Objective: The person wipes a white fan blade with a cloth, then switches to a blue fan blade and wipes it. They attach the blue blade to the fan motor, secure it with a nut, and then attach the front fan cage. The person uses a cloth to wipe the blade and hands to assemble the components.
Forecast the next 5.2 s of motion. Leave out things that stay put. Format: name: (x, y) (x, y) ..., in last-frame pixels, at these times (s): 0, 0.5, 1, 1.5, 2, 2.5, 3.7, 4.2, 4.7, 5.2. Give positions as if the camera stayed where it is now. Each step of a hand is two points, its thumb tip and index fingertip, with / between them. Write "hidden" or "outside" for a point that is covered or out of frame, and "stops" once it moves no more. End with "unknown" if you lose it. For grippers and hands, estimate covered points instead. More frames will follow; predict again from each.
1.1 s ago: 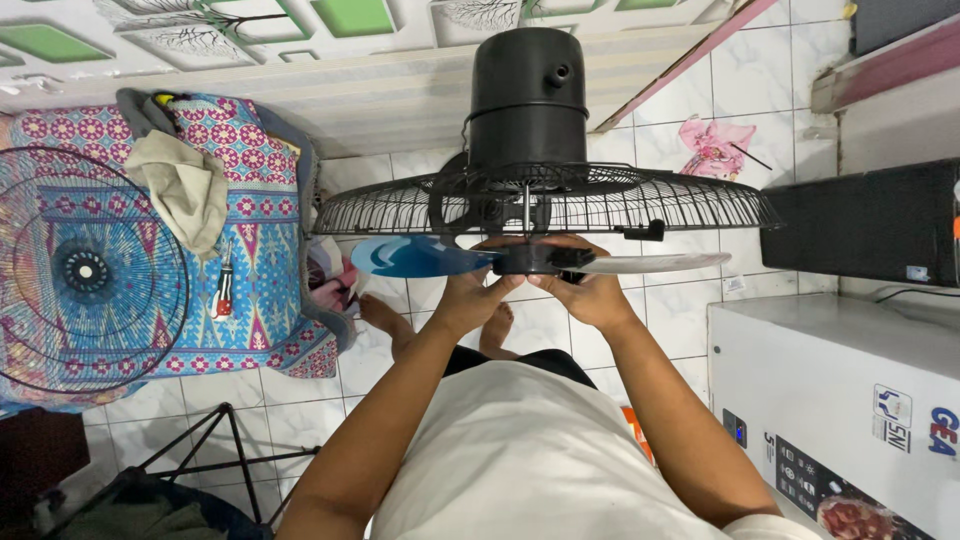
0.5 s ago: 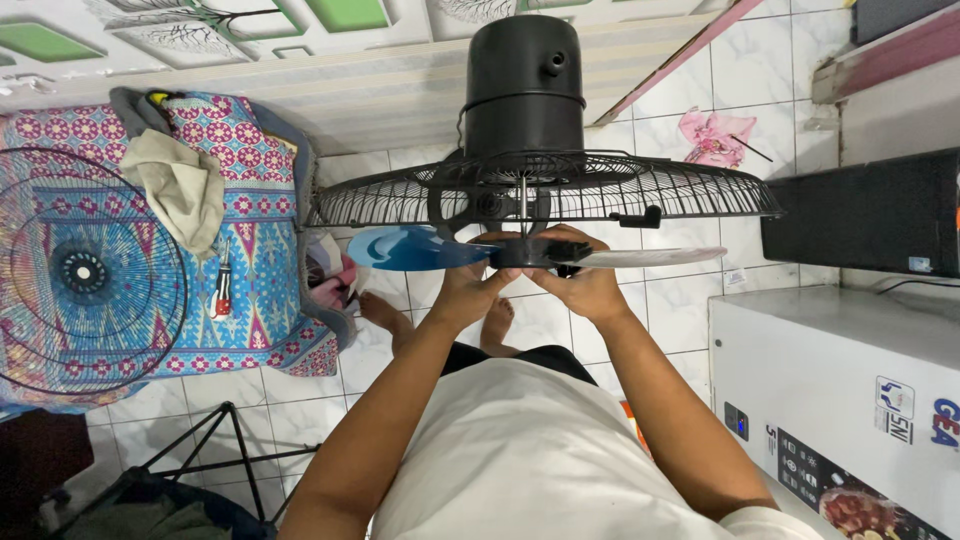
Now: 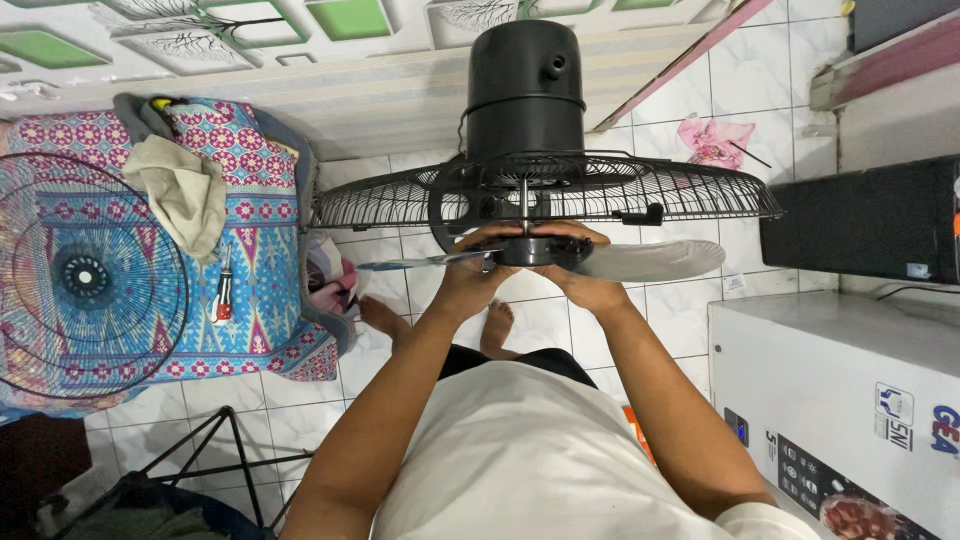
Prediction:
blue fan blade: (525, 251) (527, 232) (531, 227) (533, 214) (533, 215) (547, 222) (549, 221) (534, 226) stops
black blade nut: hidden hidden hidden hidden (570, 233) (561, 226) (579, 217) (581, 269) (539, 241) (537, 229)
black standing fan with rear cage: (525, 159) (525, 159) (533, 151) (534, 150) (535, 148) (544, 154) (557, 199) (561, 197) (548, 222) (528, 200)
left hand: (525, 265)/(521, 235) (526, 248)/(519, 207) (531, 244)/(522, 211) (525, 238)/(518, 208) (522, 233)/(512, 203) (557, 253)/(534, 190) (583, 188)/(548, 191) (593, 160)/(561, 158) (557, 214)/(563, 150) (472, 193)/(494, 152)
right hand: (527, 269)/(535, 235) (527, 251)/(541, 206) (529, 249)/(540, 212) (529, 243)/(540, 208) (531, 231)/(542, 200) (526, 230)/(535, 199) (538, 224)/(548, 192) (560, 269)/(587, 245) (547, 251)/(543, 234) (534, 245)/(539, 230)

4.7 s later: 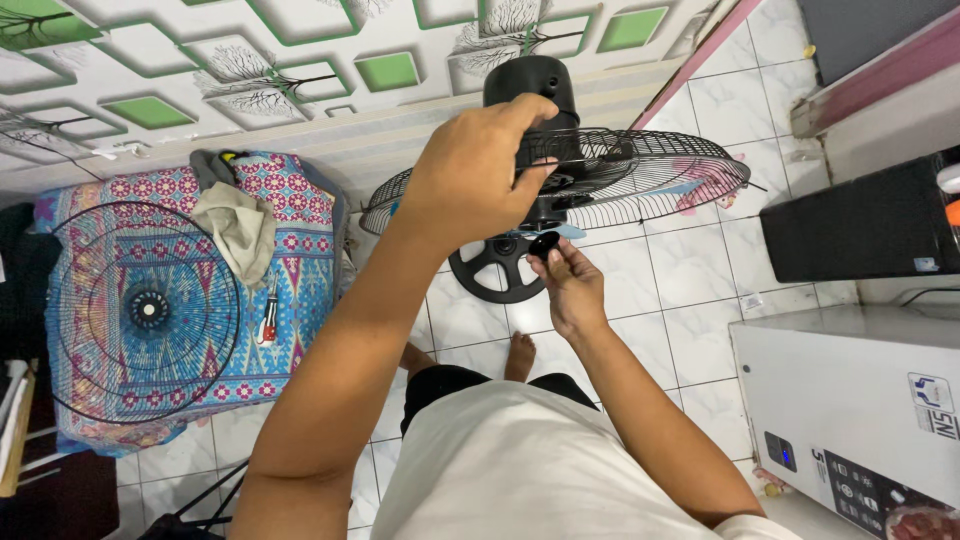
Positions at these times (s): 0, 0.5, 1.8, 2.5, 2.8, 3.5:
black blade nut: (545, 245) (542, 231) (544, 226) stops
black standing fan with rear cage: (540, 150) (527, 143) stops
left hand: (550, 167)/(549, 113) (482, 159)/(497, 127) (488, 152)/(502, 131) (487, 149)/(501, 129) (486, 146)/(500, 125) (477, 146)/(494, 126)
right hand: (553, 251)/(548, 240) (539, 245)/(543, 233) (548, 228)/(545, 234) (539, 225)/(541, 236) (543, 223)/(547, 224) (547, 220)/(535, 232)

